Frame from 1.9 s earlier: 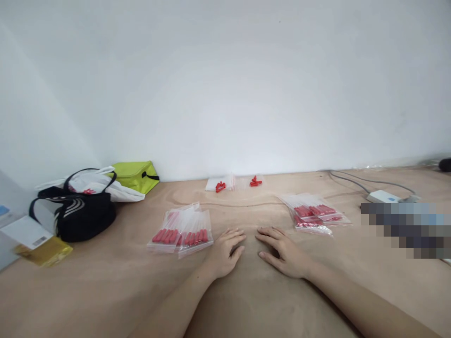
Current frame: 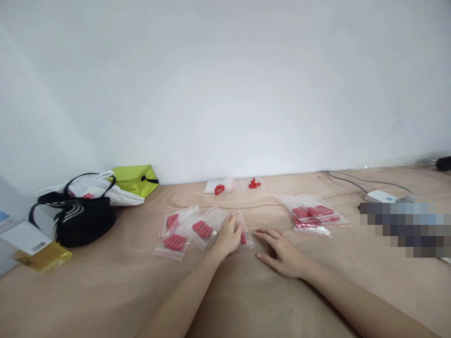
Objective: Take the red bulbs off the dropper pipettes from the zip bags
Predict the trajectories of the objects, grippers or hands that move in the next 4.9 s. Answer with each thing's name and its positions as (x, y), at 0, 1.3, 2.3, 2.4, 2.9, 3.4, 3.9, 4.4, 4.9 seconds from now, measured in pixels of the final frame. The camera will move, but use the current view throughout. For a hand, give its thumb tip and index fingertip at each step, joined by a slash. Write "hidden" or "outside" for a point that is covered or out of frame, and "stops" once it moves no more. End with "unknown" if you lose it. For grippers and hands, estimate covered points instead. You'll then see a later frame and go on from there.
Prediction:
clear zip bag of pipettes: (240, 232) (248, 224) (247, 223) (247, 222) (250, 220) (251, 220) (251, 220) (246, 223) (247, 233)
left hand: (239, 223)/(238, 214) (247, 243)/(246, 240) (242, 237)/(237, 229) (245, 235)/(237, 225) (244, 233)/(239, 223) (240, 234)/(246, 233) (241, 232)/(247, 237) (243, 238)/(247, 242) (243, 242)/(247, 228)
right hand: (260, 258)/(253, 234) (256, 237)/(255, 239) (253, 234)/(253, 238) (253, 234)/(253, 238) (246, 235)/(243, 237) (248, 229)/(248, 237) (249, 232)/(249, 237) (248, 231)/(247, 235) (265, 235)/(264, 236)

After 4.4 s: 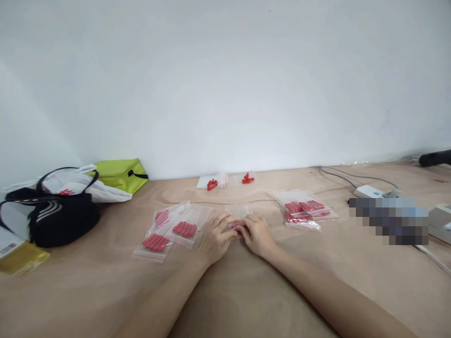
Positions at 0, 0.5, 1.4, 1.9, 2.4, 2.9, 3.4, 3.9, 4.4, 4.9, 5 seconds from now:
clear zip bag of pipettes: (238, 220) (239, 230) (235, 235) stops
bunch of red-bulb pipettes: hidden hidden hidden hidden (244, 232) (252, 231) (257, 237) (282, 232) (269, 211) (257, 219) (255, 219)
left hand: (235, 234)/(239, 238) (235, 239)/(239, 224) (233, 243)/(233, 227) (234, 239)/(233, 226) (232, 239)/(232, 226) (231, 239)/(231, 225) (226, 239)/(227, 225) stops
right hand: (240, 227)/(239, 231) (257, 231)/(256, 232) (246, 245)/(244, 235) (245, 246)/(244, 237) (247, 242)/(245, 231) (253, 238)/(250, 228) (260, 242)/(259, 238) (285, 237)/(285, 231) (263, 214)/(269, 211) (260, 218)/(264, 215) (257, 223)/(258, 221)

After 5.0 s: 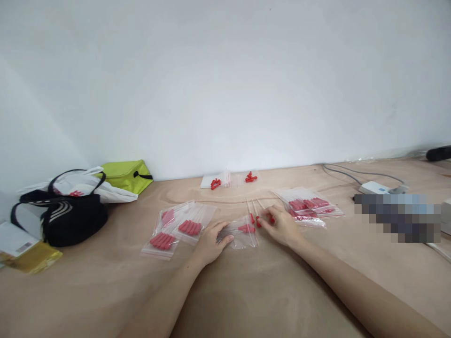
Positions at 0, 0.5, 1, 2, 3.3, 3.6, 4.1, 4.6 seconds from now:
clear zip bag of pipettes: (239, 232) (240, 235) (241, 234) (234, 230) (180, 221) stops
clear zip bag of pipettes: (192, 223) (192, 223) (192, 223) (192, 223) (206, 219) (234, 217) stops
red-bulb dropper pipette: (244, 228) (249, 230) (269, 215) (275, 209) (273, 213) stops
left hand: (231, 236)/(231, 224) (236, 243)/(239, 227) (234, 240)/(236, 226) (226, 229)/(226, 227) (198, 235)/(212, 225) (237, 235)/(239, 217) (238, 231)/(236, 232) (233, 228)/(234, 233)
right hand: (261, 221)/(262, 219) (253, 236)/(256, 232) (268, 217)/(272, 214) (273, 209)/(275, 208) (269, 216)/(270, 218) (265, 220)/(265, 221) (246, 230)/(247, 232) (243, 236)/(246, 228)

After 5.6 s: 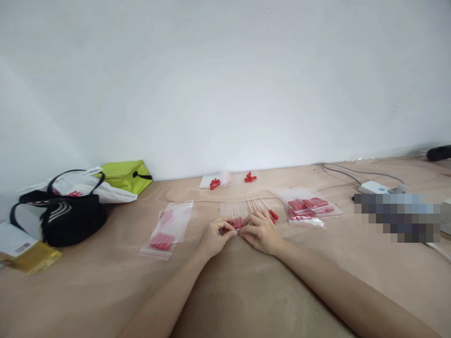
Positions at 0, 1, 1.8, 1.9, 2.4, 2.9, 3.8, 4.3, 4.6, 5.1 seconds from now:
clear zip bag of pipettes: (234, 217) (232, 218) (234, 235) (233, 238) (238, 245) (237, 243) (236, 241) (228, 228) stops
red-bulb dropper pipette: hidden hidden hidden hidden hidden hidden (252, 240) (276, 200) (273, 210) (271, 213)
left hand: (235, 232)/(235, 233) (234, 229)/(235, 234) (222, 223)/(228, 218) (224, 232)/(230, 219) (235, 258)/(238, 240) (236, 254)/(236, 238) (234, 250)/(235, 239) (226, 236)/(224, 228) (224, 232)/(228, 225) (227, 237)/(234, 228)
right hand: (241, 234)/(239, 233) (240, 229)/(236, 234) (243, 244)/(252, 250) (246, 249)/(254, 252) (253, 243)/(248, 239) (256, 252)/(249, 241) (248, 248)/(252, 241) (275, 200)/(280, 201) (265, 213)/(268, 211) (262, 216)/(265, 215)

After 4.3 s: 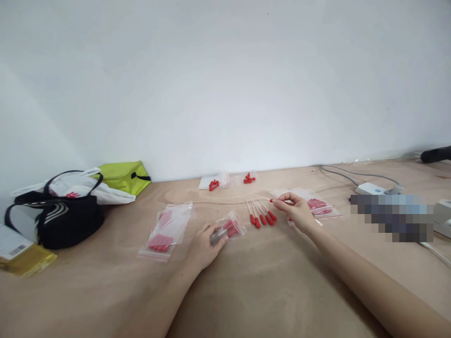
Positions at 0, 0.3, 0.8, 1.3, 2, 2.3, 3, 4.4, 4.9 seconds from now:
clear zip bag of pipettes: (228, 229) (227, 228) (226, 230) (232, 241) (234, 243) (234, 243) (220, 227) (215, 219) (215, 219)
red-bulb dropper pipette: (275, 201) (272, 211) (270, 214) (272, 215) (272, 215) (272, 215) (272, 215) hidden hidden
bunch of red-bulb pipettes: hidden hidden hidden (240, 241) (243, 245) (248, 242) (283, 201) (273, 213) (273, 213)
left hand: (225, 237)/(223, 229) (223, 234)/(227, 226) (226, 238)/(233, 230) (230, 250)/(236, 228) (232, 254)/(240, 234) (233, 254)/(239, 233) (223, 236)/(216, 226) (169, 217)/(166, 223) unknown
right hand: (274, 201)/(279, 203) (264, 214)/(268, 212) (262, 217)/(264, 217) (245, 251)/(243, 235) (246, 256)/(249, 245) (252, 249)/(251, 245) (281, 204)/(284, 201) (270, 215)/(272, 214) (270, 215)/(270, 214)

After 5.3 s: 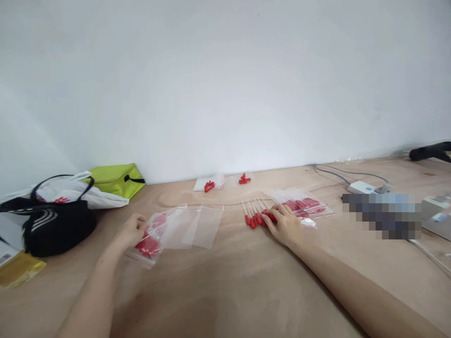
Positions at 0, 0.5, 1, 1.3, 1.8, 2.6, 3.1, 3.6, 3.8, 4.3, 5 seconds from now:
clear zip bag of pipettes: (150, 243) (214, 229) (230, 241) (236, 262) (232, 269) (230, 269) (228, 266) (228, 267) (229, 267) (234, 260) (233, 250)
left hand: (149, 225)/(147, 223) (199, 222)/(197, 220) (226, 245)/(221, 240) (225, 246)/(228, 240) (236, 250)/(249, 244) (241, 249)/(244, 249) (237, 246)/(240, 248) (240, 248)/(242, 248) (242, 250)/(239, 253) (237, 255)/(241, 236) (237, 259)/(241, 234)
right hand: (265, 215)/(265, 215) (235, 238)/(235, 232) (235, 235)/(234, 232) (243, 250)/(249, 253) (237, 259)/(249, 257) (237, 259)/(249, 254) (246, 249)/(245, 246) (246, 250)/(245, 251) (244, 254)/(248, 255) (254, 250)/(250, 253) (244, 248)/(238, 239)

